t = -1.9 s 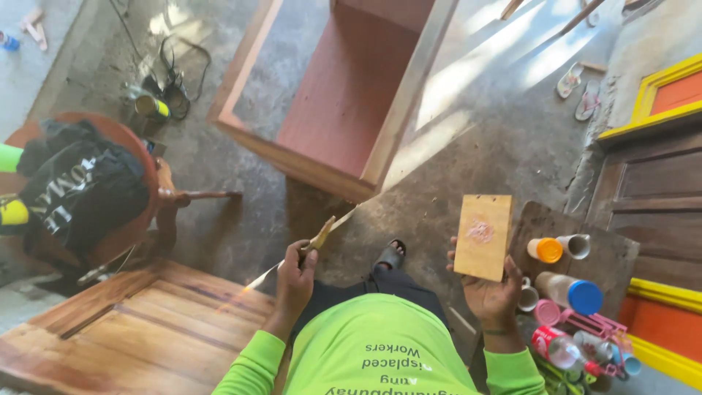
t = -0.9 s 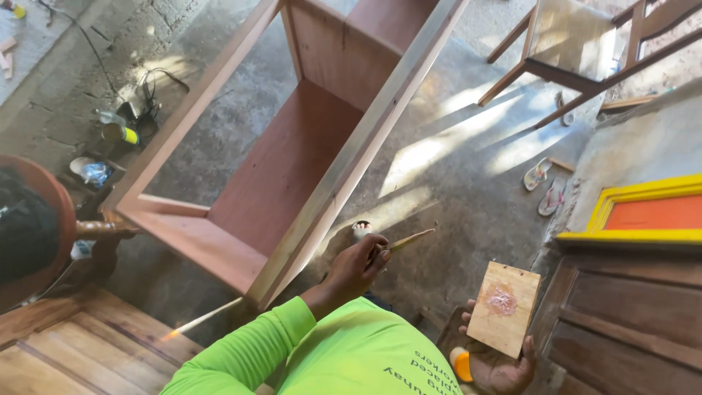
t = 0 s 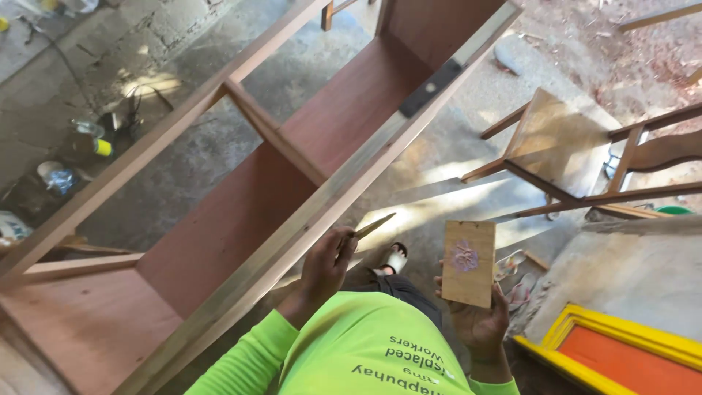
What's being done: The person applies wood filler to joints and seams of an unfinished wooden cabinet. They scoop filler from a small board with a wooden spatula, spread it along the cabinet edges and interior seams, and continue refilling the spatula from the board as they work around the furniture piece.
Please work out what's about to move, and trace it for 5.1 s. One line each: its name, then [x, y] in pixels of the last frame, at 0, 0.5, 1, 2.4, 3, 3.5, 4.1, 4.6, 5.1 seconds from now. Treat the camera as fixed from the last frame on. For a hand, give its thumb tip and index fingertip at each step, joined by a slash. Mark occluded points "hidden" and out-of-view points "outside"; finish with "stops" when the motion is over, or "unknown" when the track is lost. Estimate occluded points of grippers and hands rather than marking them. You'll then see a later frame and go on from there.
wooden spatula: [370, 228] [452, 178] [496, 116] [522, 165] [473, 243] [443, 278] [437, 301] [433, 308] [447, 272]
small wooden board with filler: [468, 262] [549, 184] [573, 138] [535, 98] [475, 184] [447, 217] [438, 243] [444, 252] [467, 223]
left hand: [357, 242]/[354, 233] [438, 191]/[433, 185] [482, 128]/[477, 123] [517, 183]/[503, 179] [470, 261]/[457, 257] [443, 298]/[431, 294] [434, 322]/[425, 320] [425, 338]/[422, 330] [439, 301]/[437, 288]
right hand: [500, 284]/[469, 255] [585, 199]/[542, 181] [614, 151]/[567, 139] [574, 82]/[524, 100] [511, 170]/[468, 186] [484, 198]/[444, 218] [478, 215]/[435, 246] [489, 223]/[440, 257] [514, 196]/[461, 230]

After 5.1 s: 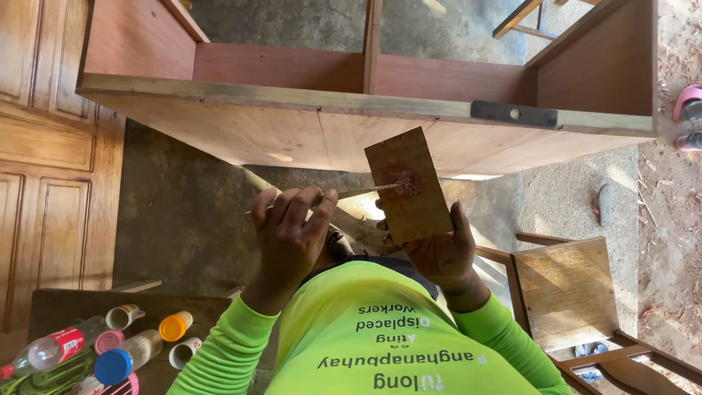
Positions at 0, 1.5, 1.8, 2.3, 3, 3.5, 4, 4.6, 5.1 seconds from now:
wooden spatula: [353, 193] [457, 146] [362, 80] [335, 47] [362, 45] [353, 70] [357, 79] [363, 84] [344, 55]
small wooden board with filler: [408, 185] [545, 141] [515, 121] [473, 65] [460, 53] [461, 51] [447, 45] stops
left hand: [326, 207]/[333, 192] [446, 163]/[438, 153] [358, 100]/[350, 98] [329, 63]/[332, 64] [360, 56]/[360, 59] [353, 64]/[356, 69] [358, 71]/[359, 78] [364, 77]/[364, 81] [346, 59]/[347, 65]
right hand: [461, 200]/[399, 186] [597, 154]/[532, 144] [562, 138]/[508, 118] [481, 77]/[474, 69] [450, 70]/[469, 62] [450, 66]/[468, 59] [434, 61]/[457, 55] [428, 60]/[451, 53] [429, 60]/[453, 53]

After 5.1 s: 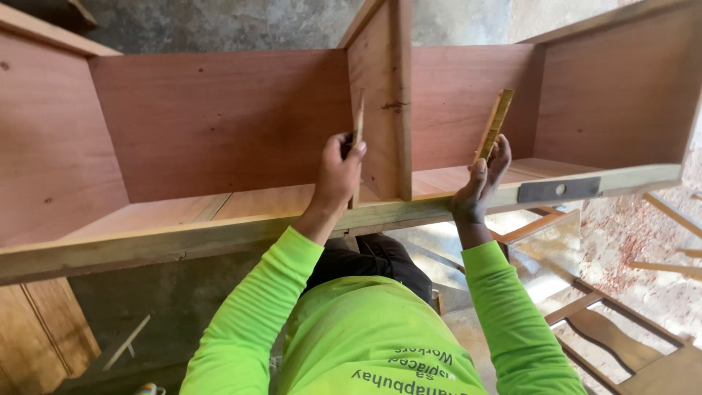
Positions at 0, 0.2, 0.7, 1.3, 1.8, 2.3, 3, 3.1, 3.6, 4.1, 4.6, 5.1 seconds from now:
wooden spatula: [358, 134] [360, 144] [471, 201] [669, 251] outside outside outside outside outside outside outside outside
small wooden board with filler: [494, 128] [505, 146] [550, 263] [695, 314] outside outside outside outside outside outside outside outside
left hand: [365, 145]/[361, 142] [362, 171]/[358, 159] [459, 227]/[462, 207] [656, 264]/[646, 253] outside outside outside outside outside outside outside outside
right hand: [481, 161]/[503, 136] [498, 179]/[511, 150] [554, 301]/[553, 264] [694, 335]/[691, 314] outside outside outside outside outside outside outside outside

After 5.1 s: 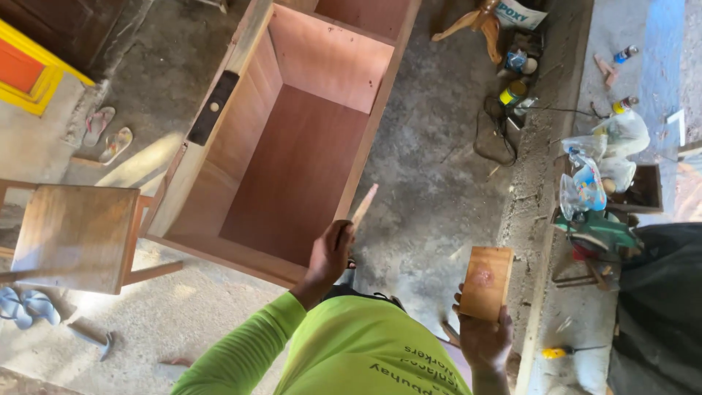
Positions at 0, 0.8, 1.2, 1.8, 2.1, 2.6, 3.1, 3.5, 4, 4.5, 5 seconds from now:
wooden spatula: [362, 210] [359, 188] [383, 210] [363, 257] [382, 235] [432, 223] [423, 224] [389, 218] [395, 201] [401, 184] [426, 163]
small wooden board with filler: [486, 283] [496, 140] [478, 105] [434, 79] [415, 22] outside outside outside outside outside outside
left hand: [349, 232]/[353, 231] [365, 206]/[368, 205] [395, 225]/[392, 222] [379, 268]/[375, 264] [402, 243]/[394, 243] [453, 225]/[443, 233] [437, 226]/[426, 236] [403, 226]/[395, 230] [394, 204]/[385, 207] [413, 191]/[405, 195] [439, 167]/[432, 171]
right hand: [507, 312]/[480, 286] [521, 153]/[491, 148] [504, 115]/[476, 114] [449, 93]/[432, 84] [431, 41]/[418, 30] [388, 10]/outside [381, 12]/outside [382, 19]/outside [386, 14]/outside [378, 19]/outside [382, 8]/outside

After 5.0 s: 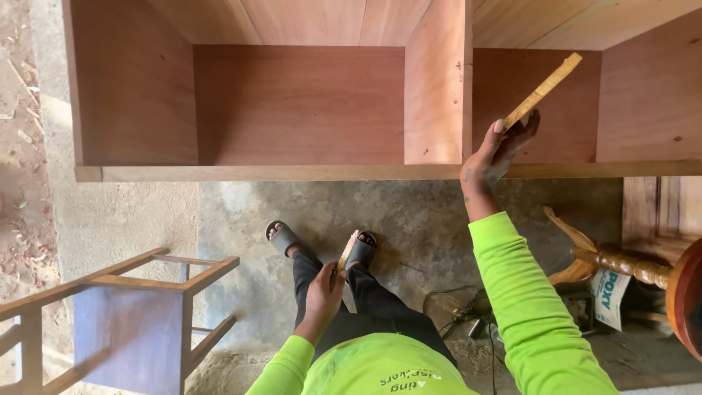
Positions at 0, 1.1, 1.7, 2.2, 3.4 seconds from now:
wooden spatula: [346, 253] [376, 122] [393, 117] [382, 150] [376, 184]
small wooden board with filler: [541, 92] [551, 91] [525, 87] [534, 89] [554, 78]
left hand: [343, 272]/[339, 263] [367, 138]/[365, 134] [380, 127]/[383, 126] [367, 158]/[372, 158] [363, 209]/[360, 202]
right hand: [502, 122]/[540, 111] [521, 127]/[566, 114] [500, 114]/[550, 90] [504, 117]/[556, 97] [526, 126]/[571, 108]

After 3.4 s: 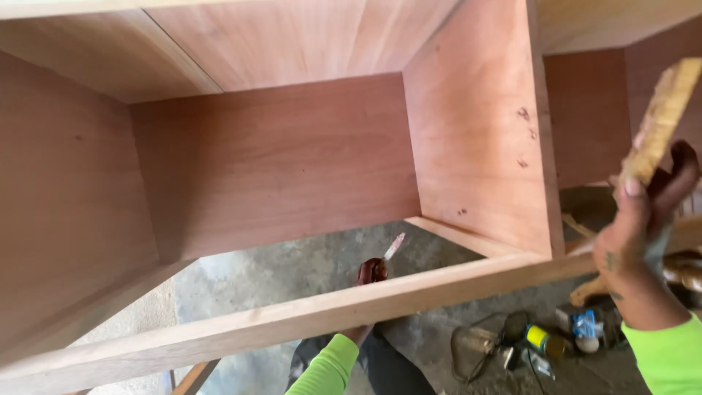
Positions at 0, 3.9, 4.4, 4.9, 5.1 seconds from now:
wooden spatula: [393, 248] [559, 22] [569, 25] [568, 28] [568, 31]
small wooden board with filler: [660, 121] hidden hidden outside outside
left hand: [382, 283]/[377, 274] [578, 42]/[570, 41] [583, 47]/[572, 42] [583, 51]/[572, 46] [589, 50]/[571, 51]

